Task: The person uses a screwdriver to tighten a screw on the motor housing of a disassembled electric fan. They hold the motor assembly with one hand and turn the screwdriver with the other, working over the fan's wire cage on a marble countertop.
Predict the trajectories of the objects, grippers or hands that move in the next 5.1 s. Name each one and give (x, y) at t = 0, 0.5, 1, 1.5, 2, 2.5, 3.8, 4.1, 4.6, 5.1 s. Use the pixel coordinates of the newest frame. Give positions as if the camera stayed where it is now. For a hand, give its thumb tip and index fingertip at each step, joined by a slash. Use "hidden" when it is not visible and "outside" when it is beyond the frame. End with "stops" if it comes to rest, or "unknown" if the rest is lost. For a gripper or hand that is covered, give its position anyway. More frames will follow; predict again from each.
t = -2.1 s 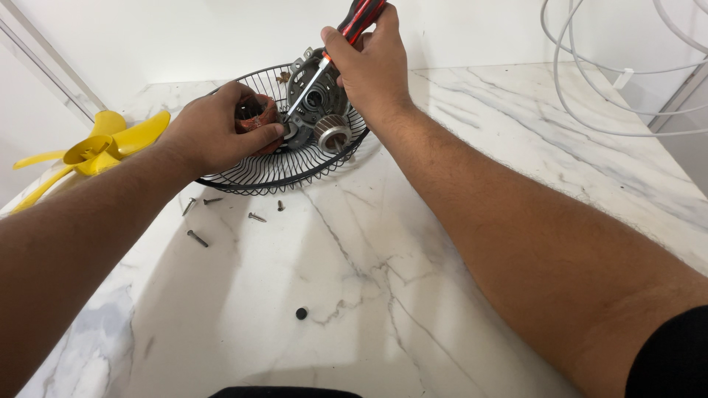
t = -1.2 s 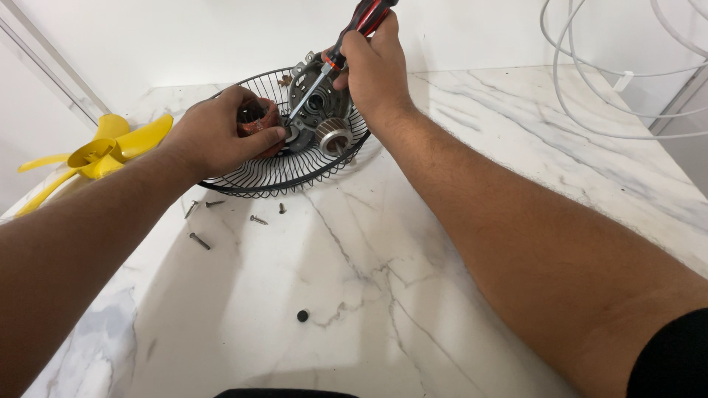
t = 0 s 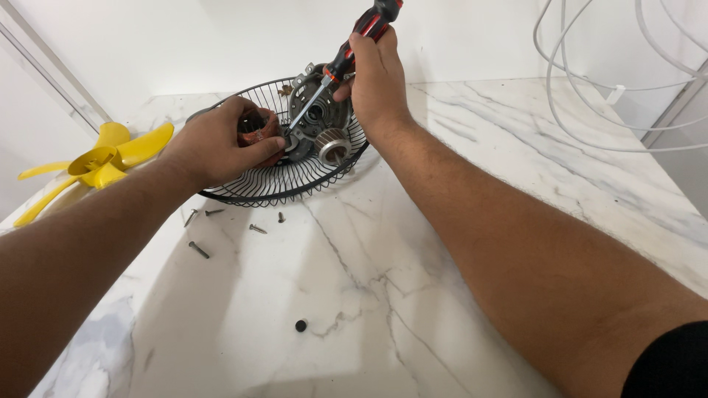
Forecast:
right hand: (359, 37)/(355, 32) (356, 52)/(358, 32) (338, 52)/(360, 32) (341, 50)/(353, 28) (334, 49)/(355, 32) (333, 52)/(357, 27) (348, 54)/(364, 30) (331, 51)/(363, 32) (330, 51)/(361, 33) (347, 49)/(359, 21)

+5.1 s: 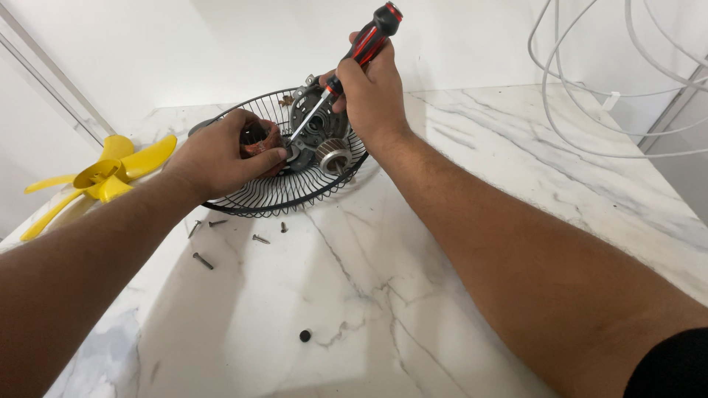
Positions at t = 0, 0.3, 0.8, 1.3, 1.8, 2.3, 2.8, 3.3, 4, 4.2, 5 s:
right hand: (345, 63)/(357, 35) (330, 60)/(360, 45) (347, 63)/(361, 36) (337, 63)/(360, 37) (333, 66)/(363, 37) (333, 67)/(357, 36) (334, 63)/(354, 45) (332, 60)/(351, 44) (331, 72)/(355, 50) (329, 65)/(354, 50) (327, 72)/(358, 51)

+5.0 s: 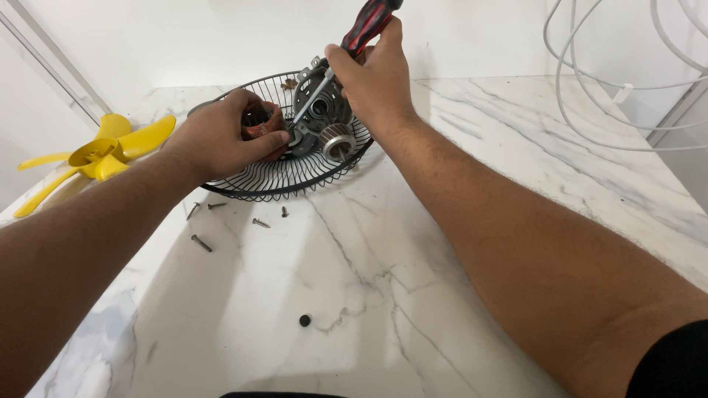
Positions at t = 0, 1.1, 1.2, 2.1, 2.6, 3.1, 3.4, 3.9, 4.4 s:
left hand: (283, 141)/(257, 111) (284, 140)/(256, 110) (283, 140)/(255, 110) (284, 140)/(256, 110) (284, 140)/(256, 110) (284, 155)/(257, 110) (279, 164)/(258, 95) (283, 164)/(258, 96) (277, 157)/(242, 101)
right hand: (335, 52)/(366, 31) (329, 50)/(365, 30) (336, 44)/(366, 25) (338, 45)/(368, 26) (341, 51)/(368, 33) stops

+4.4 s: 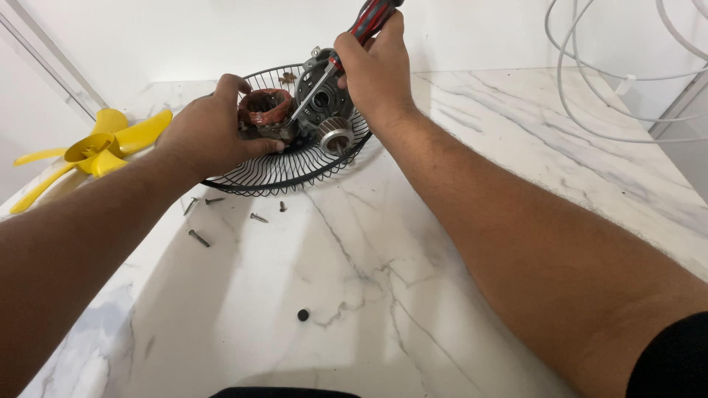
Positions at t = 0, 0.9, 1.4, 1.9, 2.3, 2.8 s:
left hand: (275, 153)/(239, 96) (268, 151)/(253, 86) (274, 152)/(250, 92) (276, 150)/(254, 84) (275, 152)/(255, 91) (275, 152)/(255, 91)
right hand: (343, 42)/(364, 24) (341, 41)/(361, 28) (344, 41)/(371, 15) (341, 47)/(377, 2) (347, 36)/(368, 2) (343, 34)/(354, 14)

